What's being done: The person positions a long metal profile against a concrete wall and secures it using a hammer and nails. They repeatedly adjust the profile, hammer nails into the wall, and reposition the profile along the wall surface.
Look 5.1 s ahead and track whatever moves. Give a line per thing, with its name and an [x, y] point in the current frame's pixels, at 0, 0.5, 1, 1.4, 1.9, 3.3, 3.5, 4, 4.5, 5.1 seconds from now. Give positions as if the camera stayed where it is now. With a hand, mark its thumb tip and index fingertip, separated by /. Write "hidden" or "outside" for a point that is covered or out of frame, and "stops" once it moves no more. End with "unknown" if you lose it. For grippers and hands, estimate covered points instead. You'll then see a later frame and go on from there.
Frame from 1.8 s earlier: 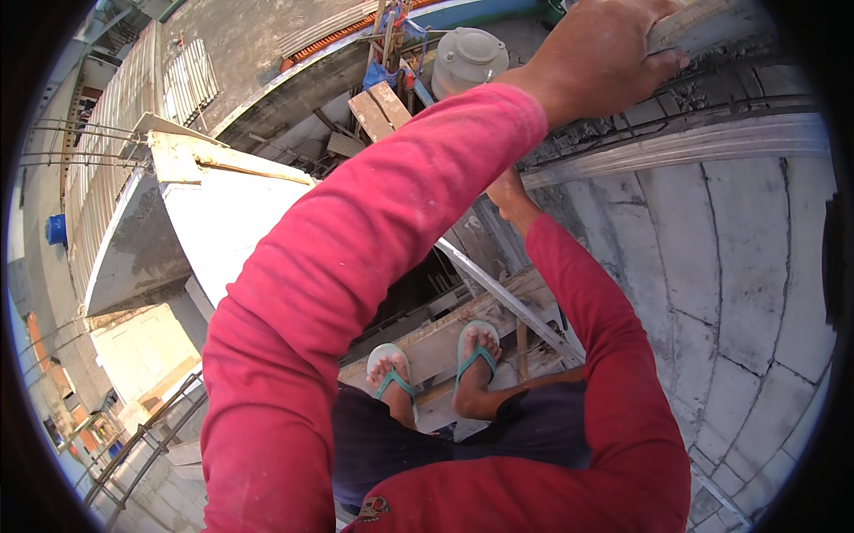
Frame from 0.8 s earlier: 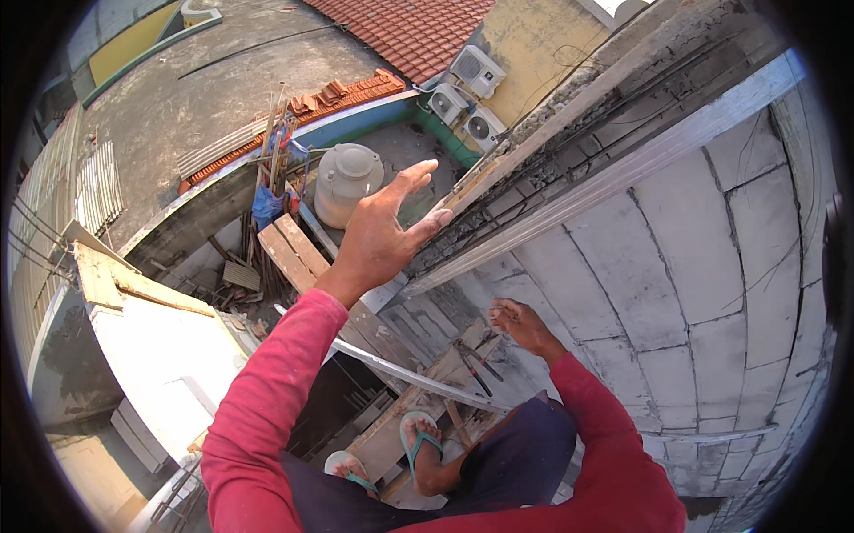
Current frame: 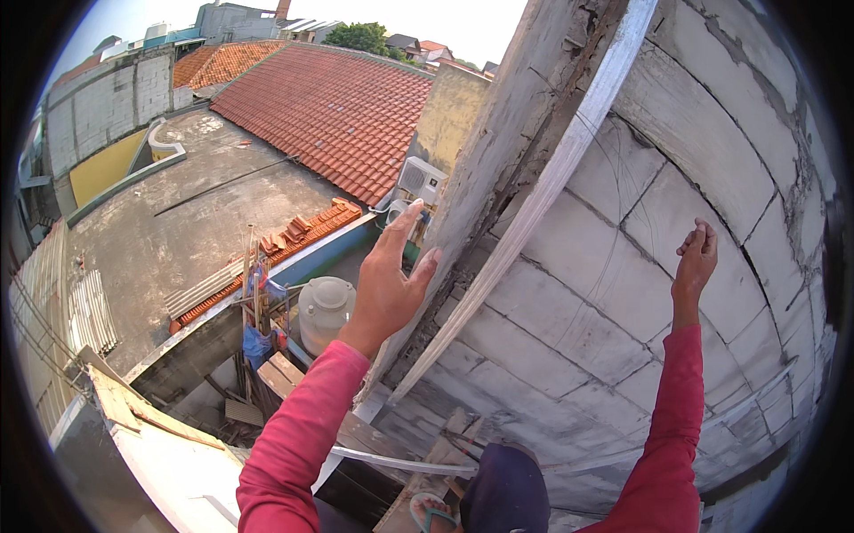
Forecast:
thin tie wire: [607, 153] [585, 119] [569, 127] [572, 136] hidden hidden hidden hidden hidden hidden
left hand: [436, 254]/[413, 204] [471, 169]/[433, 123] [640, 195]/[620, 186] [583, 139]/[555, 133] [640, 216]/[624, 217] outside outside outside outside outside
right hand: [696, 225]/[689, 220] [586, 119]/[590, 104] [589, 133]/[579, 126] [596, 145]/[583, 130] [604, 170]/[599, 157] outside outside outside outside [729, 507]/[713, 515]

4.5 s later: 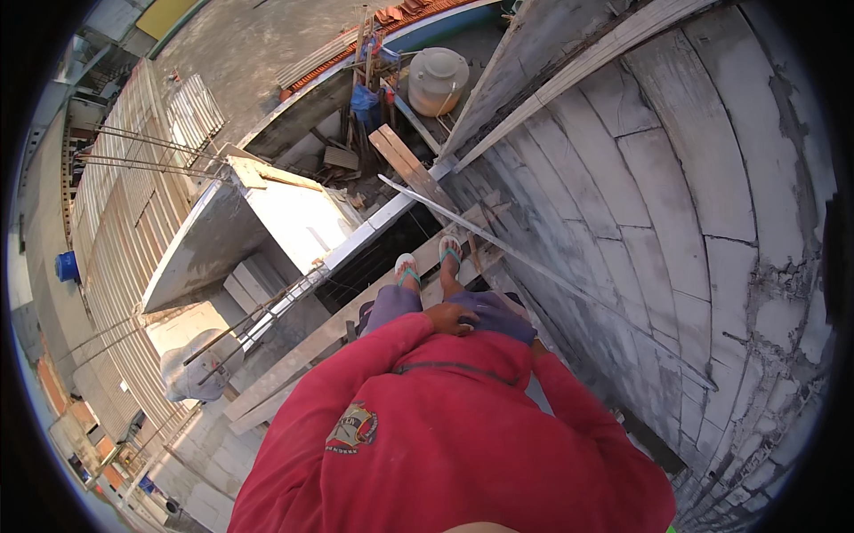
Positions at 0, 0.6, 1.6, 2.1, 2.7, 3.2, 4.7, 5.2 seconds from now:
claw hammer with wooden handle: [472, 248] [472, 248] [470, 250] [477, 266] [485, 284] [583, 288] [665, 144] [628, 149]
small metal nail: hidden hidden [495, 187] [510, 156] [547, 135] hidden [598, 119] [619, 99]
left hand: [469, 328]/[477, 319] [458, 313]/[461, 308] [492, 182]/[493, 178] [510, 155]/[513, 149] [548, 137]/[554, 138] [485, 95]/[490, 90] [603, 117]/[603, 117] [619, 99]/[619, 96]
right hand: [505, 341]/[506, 334] [544, 353]/[538, 348] [471, 252]/[471, 253] [463, 245]/[472, 238] [474, 289]/[485, 280] [572, 284]/[570, 291] [644, 142]/[643, 144] [630, 167]/[641, 147]

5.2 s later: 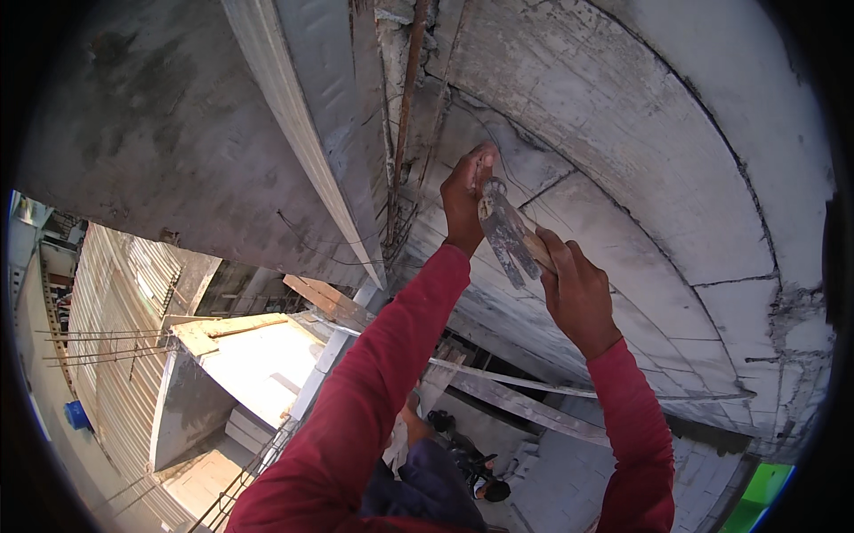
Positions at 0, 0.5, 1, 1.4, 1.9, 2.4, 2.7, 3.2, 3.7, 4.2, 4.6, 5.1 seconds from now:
claw hammer with wooden handle: [523, 241] [496, 209] [504, 200] [490, 237] [507, 205] [490, 237] [507, 204] [503, 230] [496, 231] [491, 239] [316, 361] [227, 246]
thin tie wire: [483, 127] [483, 127] [483, 127] [483, 127] [483, 127] [483, 127] [483, 127] [483, 127] [483, 127] [483, 127] [483, 129] [510, 141]
left hand: [488, 157]/[489, 149] [495, 159]/[494, 148] [498, 161]/[497, 147] [502, 162]/[498, 145] [505, 177]/[488, 146] [499, 194]/[486, 162] [485, 219]/[484, 200] [480, 239]/[490, 199] [418, 235]/[478, 219] [459, 212]/[485, 203] [344, 350]/[312, 329] [259, 220]/[217, 211]
right hand: [537, 267]/[543, 230] [546, 236]/[527, 202] [545, 233]/[532, 203] [541, 246]/[526, 221] [552, 230]/[538, 202] [541, 237]/[526, 213] [544, 233]/[535, 206] [534, 257]/[533, 230] [536, 244]/[527, 220] [523, 257]/[522, 230] [486, 145]/[493, 133] [514, 155]/[519, 154]

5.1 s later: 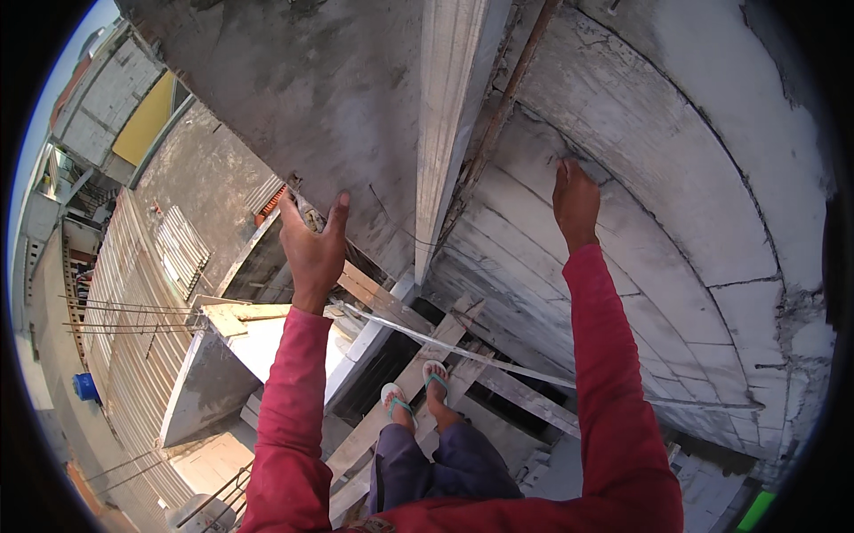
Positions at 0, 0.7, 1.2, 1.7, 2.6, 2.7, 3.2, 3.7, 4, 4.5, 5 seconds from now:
claw hammer with wooden handle: [311, 217] [321, 205] [333, 197] [348, 191] [343, 191] [342, 193] [335, 205] [286, 337] [332, 429] [352, 441] [355, 447]
thin tie wire: [556, 152] [551, 155] [567, 140] [565, 166] [539, 180] [550, 170] hidden hidden hidden hidden hidden
left hand: [347, 196]/[301, 185] [359, 191]/[318, 177] [366, 192]/[320, 175] [381, 192]/[332, 171] [375, 194]/[325, 177] [376, 192]/[329, 176] [372, 216]/[324, 190] [301, 334]/[282, 324] [344, 427]/[328, 419] [369, 445]/[349, 432] [367, 448]/[350, 438]
right hand: [562, 165]/[565, 164] [550, 178]/[555, 178] [556, 165]/[559, 167] [545, 176]/[549, 172] [543, 163]/[543, 170] [545, 160]/[540, 166] [479, 237]/[493, 216] [373, 279]/[365, 280] [322, 246]/[311, 247] [320, 171]/[307, 168] [311, 175]/[304, 193]

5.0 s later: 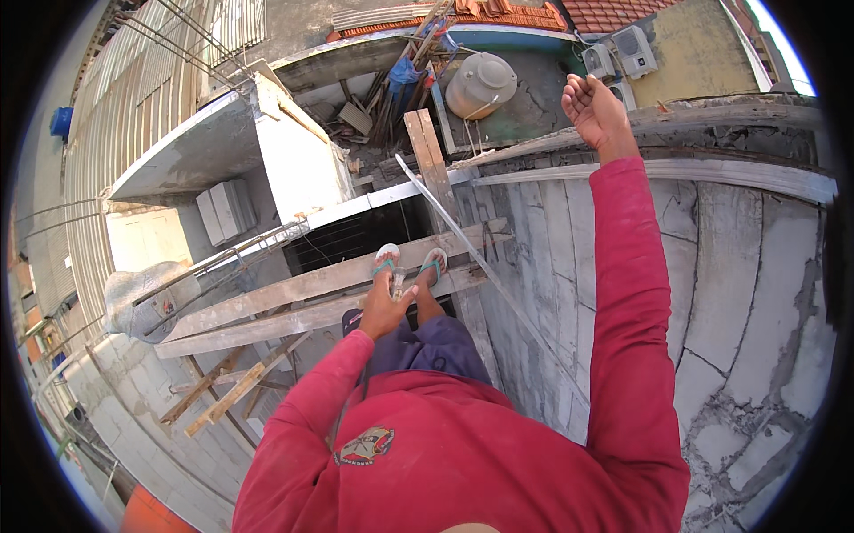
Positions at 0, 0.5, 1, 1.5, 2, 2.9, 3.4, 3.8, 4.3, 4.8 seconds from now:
claw hammer with wooden handle: [396, 284] [376, 296] [368, 306] [362, 311] [365, 310] [404, 320] [451, 308] [450, 288] [449, 269] [451, 261]
left hand: [415, 290]/[390, 273] [395, 299]/[373, 288] [386, 307]/[365, 300] [380, 311]/[361, 306] [383, 311]/[363, 305] [381, 297]/[394, 304] [374, 347]/[368, 337] [373, 360]/[364, 346] [359, 349]/[350, 333] [348, 340]/[343, 328]
right hand: [589, 76]/[571, 78] [603, 127]/[597, 121] [598, 123]/[598, 117] [610, 136]/[610, 129] [609, 137]/[608, 129] [425, 343]/[433, 335] [453, 324]/[460, 332] [447, 301]/[449, 310] [443, 280]/[450, 286] [444, 272]/[449, 277]

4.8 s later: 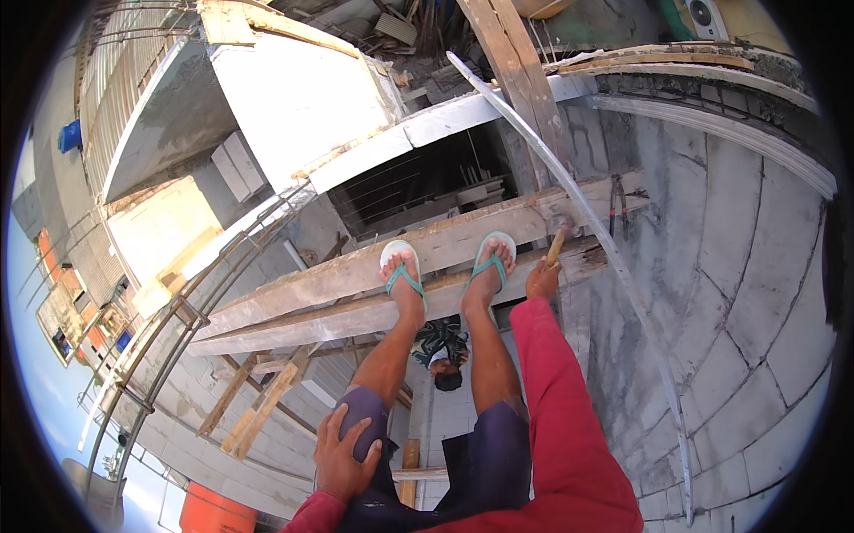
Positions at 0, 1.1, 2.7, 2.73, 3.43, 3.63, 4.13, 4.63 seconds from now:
left hand: [378, 446]/[368, 424] [381, 435]/[373, 414] [188, 444]/[165, 413] [201, 446]/[178, 413] [308, 457]/[308, 440] [264, 459]/[264, 435] [277, 452]/[279, 435] [341, 491]/[343, 476]
right hand: [543, 257]/[550, 261] [546, 287]/[562, 285] unknown

